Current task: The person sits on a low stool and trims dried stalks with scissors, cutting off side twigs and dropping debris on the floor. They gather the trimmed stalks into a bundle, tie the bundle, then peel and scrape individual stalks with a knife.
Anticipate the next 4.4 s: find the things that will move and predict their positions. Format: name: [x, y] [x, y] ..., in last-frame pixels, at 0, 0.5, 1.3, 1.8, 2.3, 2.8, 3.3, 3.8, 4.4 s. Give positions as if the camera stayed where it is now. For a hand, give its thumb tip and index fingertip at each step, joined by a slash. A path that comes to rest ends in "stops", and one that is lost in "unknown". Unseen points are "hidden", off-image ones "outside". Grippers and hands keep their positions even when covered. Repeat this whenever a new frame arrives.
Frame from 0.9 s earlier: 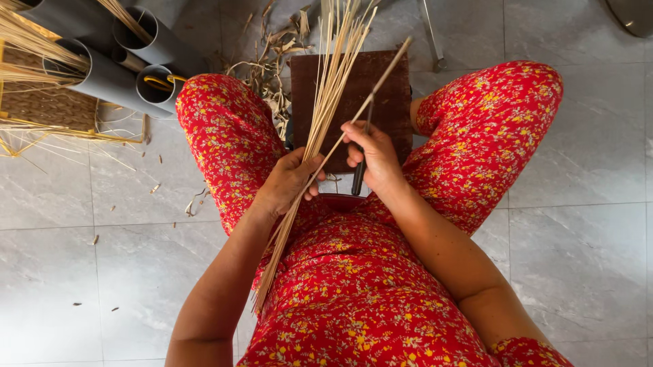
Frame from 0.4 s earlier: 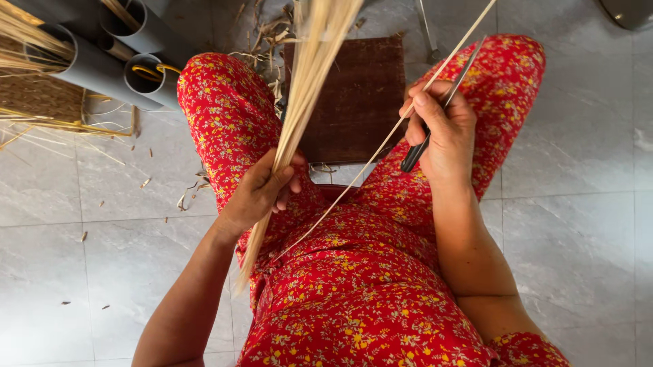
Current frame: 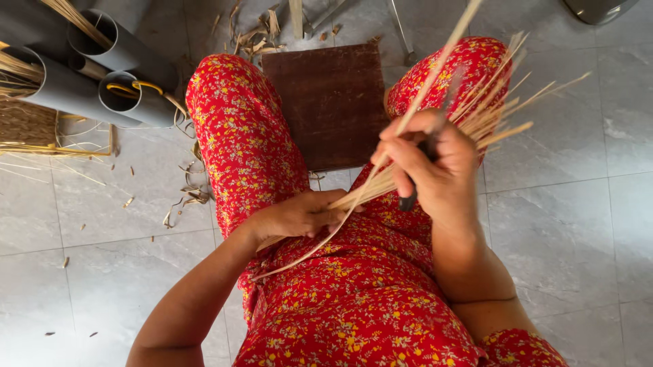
bundle of dried stalks: [393, 176] [380, 203] stops
single dried stalk: [388, 153] [335, 145] [333, 144] [315, 163] [342, 143] [330, 159] [311, 136] [334, 153] [328, 138]
black-handled knife: [431, 143] [365, 146] [367, 160] [431, 132] [354, 185] [411, 148] [437, 146] [397, 153] [430, 153]
left hand: [346, 217]/[358, 210] [325, 171]/[336, 163] [283, 194]/[298, 191] [261, 200]/[276, 195] [295, 189]/[308, 186] [273, 203]/[287, 198] [263, 190]/[276, 184] [276, 197]/[292, 193] [274, 191]/[288, 187]
right hand: [392, 138]/[390, 137] [345, 128]/[339, 127] [357, 143]/[341, 127] [436, 106]/[428, 82] [348, 169]/[331, 148] [409, 127]/[392, 111] [437, 128]/[429, 91] [393, 133]/[374, 119] [431, 134]/[420, 95]

